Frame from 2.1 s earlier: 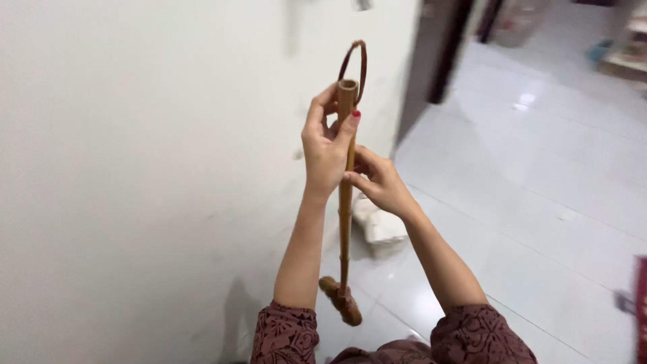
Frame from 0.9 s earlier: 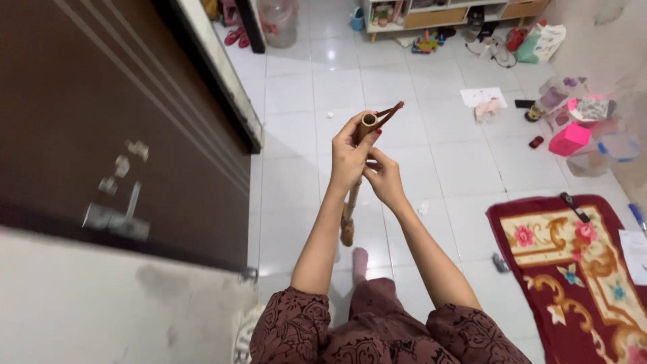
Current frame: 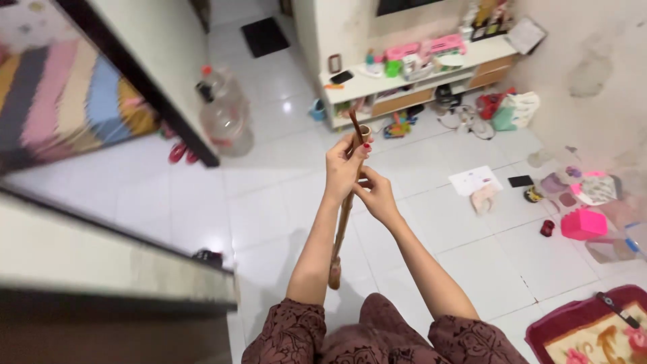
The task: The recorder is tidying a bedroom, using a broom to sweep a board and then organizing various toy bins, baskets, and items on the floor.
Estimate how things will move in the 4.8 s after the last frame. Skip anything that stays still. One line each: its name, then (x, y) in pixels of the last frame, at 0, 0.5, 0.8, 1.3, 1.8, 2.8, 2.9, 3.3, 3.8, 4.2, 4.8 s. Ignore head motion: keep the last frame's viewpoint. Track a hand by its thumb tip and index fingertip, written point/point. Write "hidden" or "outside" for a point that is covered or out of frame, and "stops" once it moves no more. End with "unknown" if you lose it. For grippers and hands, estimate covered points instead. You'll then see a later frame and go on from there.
bamboo-handled broom: (346, 210) (380, 54) outside outside outside outside outside outside outside outside outside
left hand: (366, 144)/(367, 133) outside outside outside outside outside outside outside outside outside outside
right hand: (351, 183)/(351, 172) (388, 34)/(390, 21) outside outside outside outside outside outside outside outside outside

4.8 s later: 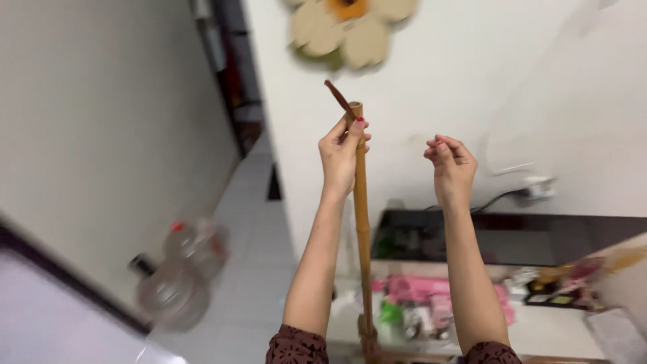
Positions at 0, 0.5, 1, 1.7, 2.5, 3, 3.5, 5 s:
bamboo-handled broom: (363, 231) (161, 322) outside outside outside outside outside outside
left hand: (360, 120)/(362, 113) (131, 224)/(128, 213) outside outside outside outside outside outside
right hand: (444, 142)/(439, 136) (172, 282)/(165, 272) (24, 303)/(22, 302) outside outside outside outside outside

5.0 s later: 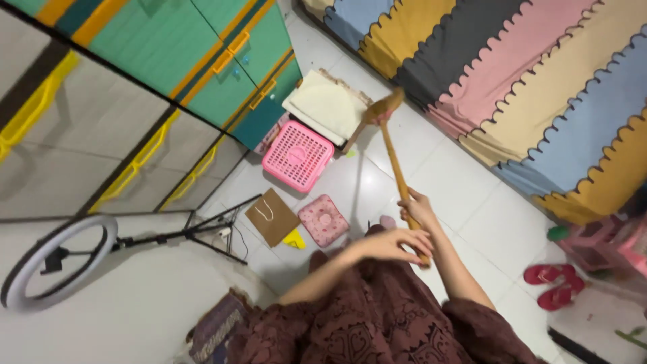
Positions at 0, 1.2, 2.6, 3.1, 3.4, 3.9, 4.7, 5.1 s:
bamboo-handled broom: (396, 172) (333, 23) (316, 18) (320, 19) (333, 2) (339, 14) (336, 2) outside
left hand: (420, 265)/(432, 257) (348, 39)/(338, 40) (323, 16)/(331, 26) (331, 29)/(337, 35) (347, 23)/(354, 26) (359, 30)/(365, 37) (352, 21)/(354, 26) (360, 13)/(366, 24)
right hand: (399, 203)/(403, 185) (356, 42)/(353, 44) (325, 29)/(329, 34) (336, 27)/(336, 32) (359, 11)/(351, 15) (367, 28)/(362, 31) (356, 8)/(356, 15) (369, 2)/(361, 10)

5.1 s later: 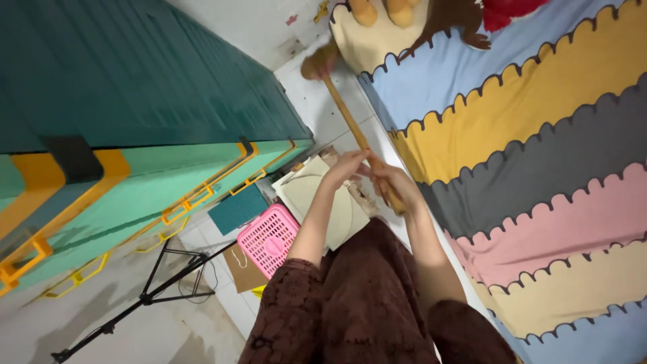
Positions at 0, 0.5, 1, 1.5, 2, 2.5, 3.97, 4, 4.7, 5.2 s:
bamboo-handled broom: (353, 125) (353, 136) (348, 148) (324, 124) (329, 133) (388, 182) (366, 181) (372, 187) (342, 135) (383, 228)
left hand: (368, 150)/(375, 159) (371, 162)/(375, 172) (372, 172)/(376, 181) (351, 147)/(356, 151) (353, 155)/(358, 162) (432, 215)/(435, 228) (380, 226)/(389, 217) (385, 237)/(398, 226) (352, 168)/(358, 163) (392, 275)/(404, 269)
right hand: (375, 167)/(365, 161) (378, 184)/(371, 171) (376, 189)/(370, 187) (346, 151)/(343, 158) (354, 164)/(354, 175) (428, 249)/(421, 243) (386, 226)/(380, 225) (394, 237)/(387, 234) (352, 168)/(346, 171) (404, 289)/(401, 275)

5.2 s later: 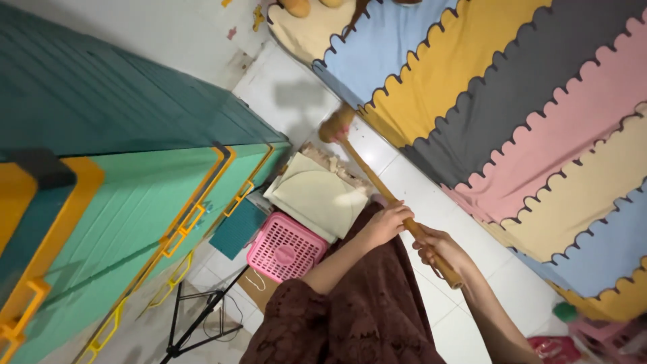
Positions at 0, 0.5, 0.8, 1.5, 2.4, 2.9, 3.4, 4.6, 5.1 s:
bamboo-handled broom: (380, 186) (290, 135) (385, 181) (292, 106) (299, 91) (300, 104) (292, 115) (399, 194) (309, 140)
left hand: (404, 227)/(412, 217) (314, 155)/(315, 154) (410, 210)/(415, 202) (312, 127)/(312, 117) (320, 107)/(321, 110) (323, 127)/(322, 122) (315, 136)/(319, 133) (430, 225)/(434, 221) (337, 171)/(335, 165)
right hand: (418, 234)/(412, 224) (317, 168)/(315, 175) (424, 221)/(415, 217) (313, 134)/(313, 140) (322, 118)/(320, 124) (321, 126)/(321, 137) (319, 144)/(312, 145) (449, 249)/(443, 232) (344, 173)/(334, 171)

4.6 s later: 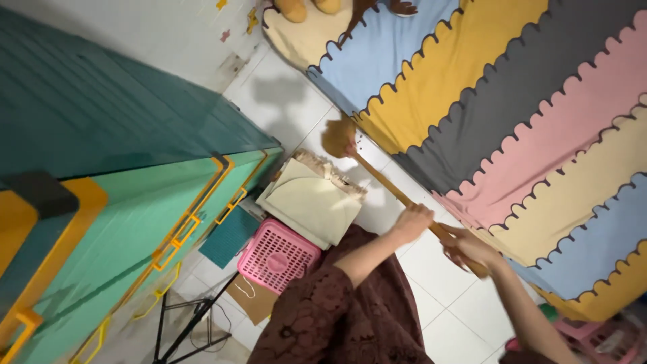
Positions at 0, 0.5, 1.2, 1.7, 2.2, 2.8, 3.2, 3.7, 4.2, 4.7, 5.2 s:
bamboo-handled broom: (392, 189) (304, 135) (413, 244) (360, 194) (448, 288) (353, 177) (426, 262) (437, 292) (456, 308) (436, 297) (443, 344)
left hand: (422, 219)/(426, 216) (331, 167)/(329, 162) (426, 273)/(436, 269) (383, 221)/(386, 213) (460, 328)/(472, 328) (368, 199)/(370, 196) (434, 297)/(445, 295) (442, 329)/(447, 329) (453, 336)/(461, 339) (450, 321)/(455, 316) outside
right hand: (442, 242)/(436, 226) (340, 168)/(330, 166) (449, 304)/(442, 288) (397, 247)/(386, 237) outside/(480, 346) (377, 215)/(372, 215) (457, 325)/(447, 311) outside/(465, 355) outside/(471, 354) (477, 360)/(464, 341) outside

